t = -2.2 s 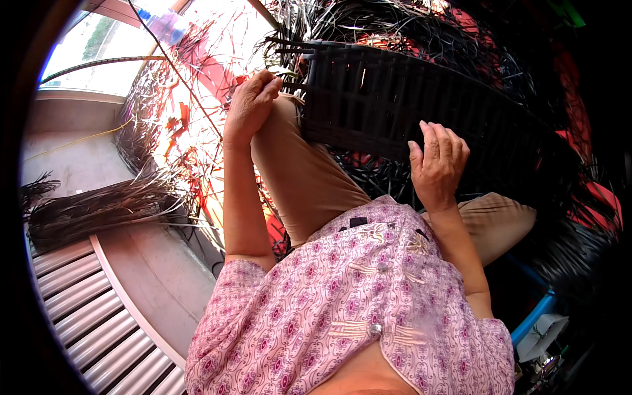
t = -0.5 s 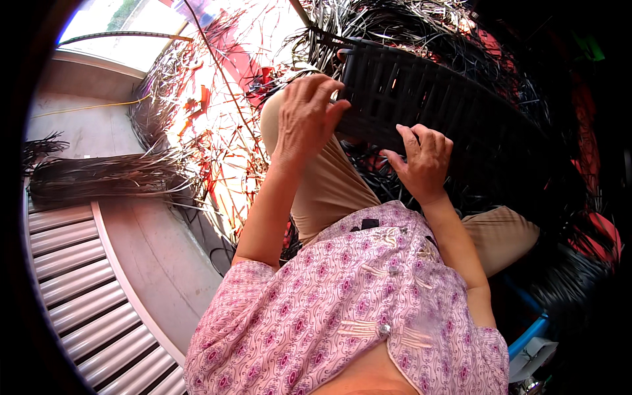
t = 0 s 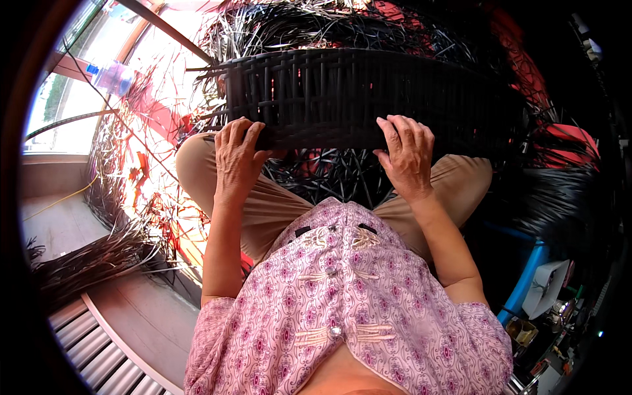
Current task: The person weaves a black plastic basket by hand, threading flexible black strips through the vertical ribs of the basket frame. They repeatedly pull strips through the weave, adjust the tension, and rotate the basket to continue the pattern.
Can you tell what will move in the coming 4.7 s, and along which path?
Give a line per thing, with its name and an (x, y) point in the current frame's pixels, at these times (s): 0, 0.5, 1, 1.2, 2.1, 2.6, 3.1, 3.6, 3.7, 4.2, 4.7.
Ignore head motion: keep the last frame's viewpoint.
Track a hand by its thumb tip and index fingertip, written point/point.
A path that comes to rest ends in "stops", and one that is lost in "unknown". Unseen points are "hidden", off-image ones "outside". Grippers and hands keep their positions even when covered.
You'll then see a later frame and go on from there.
black woven plastic basket: (360, 101) (406, 104) (419, 110) (421, 111) (419, 115) (405, 114) (404, 119) (391, 120) (387, 120) (357, 117) (401, 117)
left hand: (267, 152)/(263, 122) (258, 153)/(255, 126) (257, 157)/(253, 130) (255, 159)/(250, 133) (255, 166)/(253, 139) (349, 157)/(352, 129) (367, 171)/(370, 141) (347, 153)/(344, 119) (348, 139)/(344, 102) (292, 122)/(272, 101) (299, 133)/(285, 109)
right hand: (378, 153)/(379, 120) (419, 158)/(434, 128) (452, 156)/(470, 139) (457, 157)/(474, 143) (488, 153)/(496, 147) (492, 138)/(499, 129) (429, 134)/(440, 123) (433, 125)/(442, 111) (434, 123)/(442, 109) (439, 122)/(445, 109) (466, 128)/(479, 119)

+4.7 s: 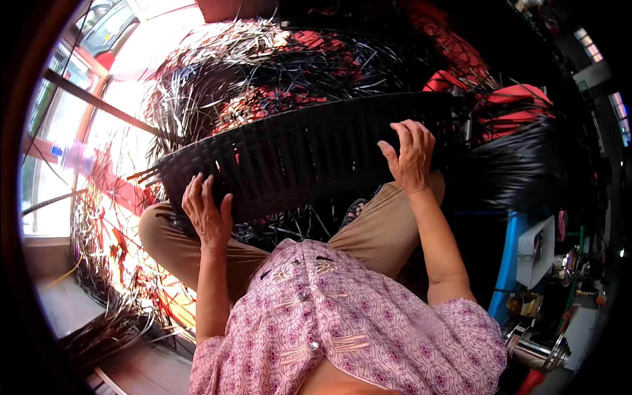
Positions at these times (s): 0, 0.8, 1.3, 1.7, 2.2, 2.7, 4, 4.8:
black woven plastic basket: (311, 153) (310, 152) (299, 159) (311, 151) (313, 145) (303, 132) (316, 132) (317, 132)
left hand: (228, 193)/(210, 175) (226, 191)/(209, 173) (227, 196)/(210, 178) (226, 196)/(210, 178) (173, 163)/(156, 169) (142, 121)/(148, 123) (364, 144)/(361, 117) unknown
right hand: (383, 140)/(395, 125) (339, 146)/(350, 125) (272, 163)/(283, 132) (268, 170)/(275, 127) (451, 115)/(448, 118) (420, 133)/(412, 145) (437, 257)/(437, 257) (434, 257)/(434, 255)

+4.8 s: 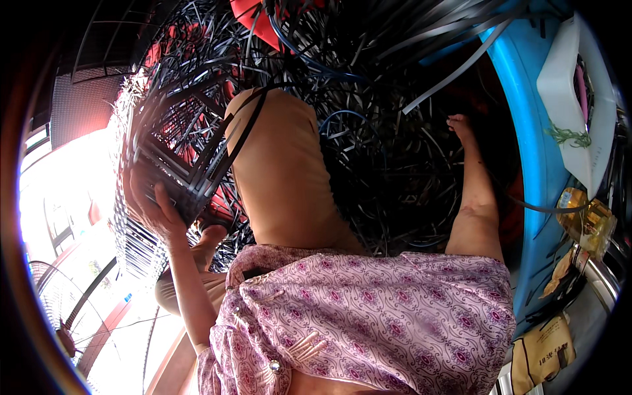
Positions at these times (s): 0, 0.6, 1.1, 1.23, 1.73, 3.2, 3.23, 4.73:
black woven plastic basket: (165, 174) (166, 174) (165, 178) (165, 179) (180, 184) (192, 166) stops
flexible black plastic strip: hidden hidden hidden hidden (460, 136) (181, 237) (183, 235) (187, 250)
right hand: (446, 120)/(445, 117) (444, 123)/(444, 117) (446, 119)/(450, 119) (451, 115)/(456, 119) (462, 136)/(457, 132) (164, 234)/(168, 224) (166, 232)/(170, 223) (185, 252)/(193, 244)

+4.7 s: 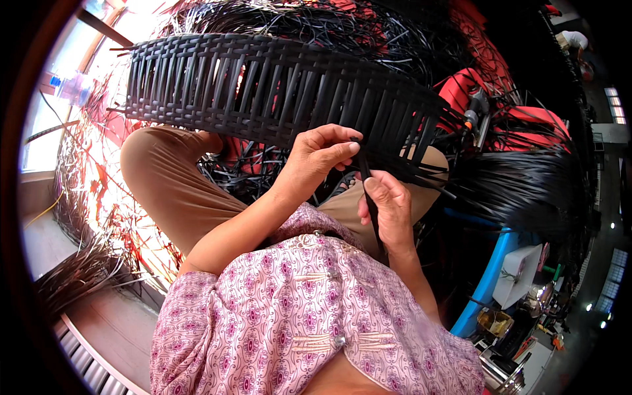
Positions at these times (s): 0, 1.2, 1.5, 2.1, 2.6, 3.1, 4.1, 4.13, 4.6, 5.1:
black woven plastic basket: (281, 94) (281, 94) (285, 96) (289, 100) (293, 100) (295, 100) (301, 101) (301, 101) (300, 101) (307, 101)
flexible black plastic strip: (366, 178) (399, 182) (436, 141) (417, 139) (413, 140) (407, 145) (399, 119) (398, 119) (389, 117) (384, 123)
left hand: (355, 146)/(359, 138) (385, 178)/(385, 176) (410, 146)/(404, 129) (405, 142)/(397, 128) (403, 143)/(402, 128) (399, 141)/(393, 135) (386, 119)/(378, 109) (386, 121)/(378, 109) (383, 122)/(377, 106) (376, 121)/(370, 116)
right hand: (370, 179)/(357, 176) (407, 189)/(407, 186) (449, 151)/(446, 150) (428, 142)/(423, 144) (424, 143)/(422, 142) (417, 147)/(421, 148) (407, 129)/(405, 126) (406, 128)/(404, 125) (398, 122)/(397, 121) (396, 126)/(397, 120)

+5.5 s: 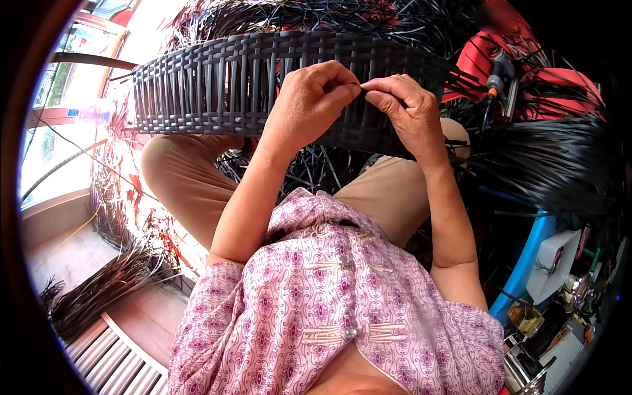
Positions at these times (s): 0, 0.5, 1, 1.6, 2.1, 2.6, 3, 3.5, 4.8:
black woven plastic basket: (294, 87) (292, 86) (285, 89) (274, 85) (274, 87) (273, 86) (270, 84) (264, 83) (263, 84)
flexible black plastic strip: (361, 88) (360, 78) (355, 85) (333, 95) (337, 75) (327, 88) (326, 86) (336, 90) (306, 71)
left hand: (356, 89)/(353, 88) (353, 89)/(344, 78) (346, 90)/(342, 76) (321, 96)/(317, 93) (327, 89)/(312, 84) (319, 89)/(313, 77) (319, 86)/(312, 82) (321, 85)/(317, 82) (300, 85)/(287, 81)
right hand: (369, 96)/(369, 87) (369, 80)/(372, 81) (365, 86)/(370, 85) (346, 89)/(347, 76) (344, 79)/(342, 78) (336, 87)/(337, 87) (333, 88)/(333, 86) (328, 79)/(334, 73) (311, 68)/(309, 70)

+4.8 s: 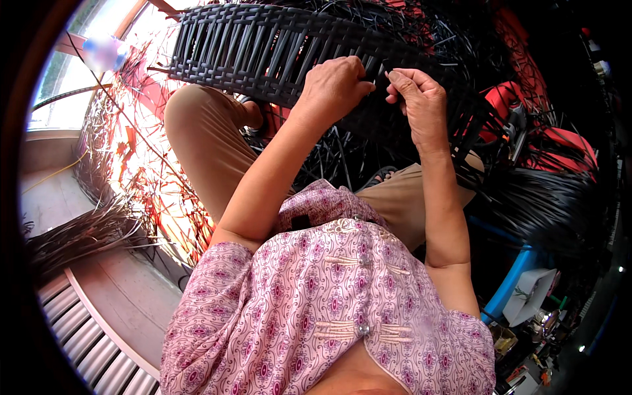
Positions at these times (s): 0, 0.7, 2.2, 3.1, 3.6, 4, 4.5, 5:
black woven plastic basket: (336, 69) (337, 70) (327, 63) (328, 65) (316, 60) (316, 60) (313, 59) (321, 61)
flexible black plastic strip: (382, 73) (365, 79) (348, 66) (338, 66) (317, 64) (298, 49) (321, 52) (322, 55)
left hand: (371, 84)/(357, 75) (360, 77)/(357, 66) (340, 73)/(328, 66) (332, 67)/(330, 59) (304, 57)/(302, 60) (287, 44)/(284, 41) (315, 62)/(303, 56) (313, 58)/(303, 58)
right hand: (393, 73)/(386, 74) (370, 79)/(372, 82) (357, 66)/(353, 70) (341, 64)/(345, 67) (335, 69)/(342, 53) (302, 52)/(301, 43) (326, 52)/(325, 54) (328, 52)/(330, 58)

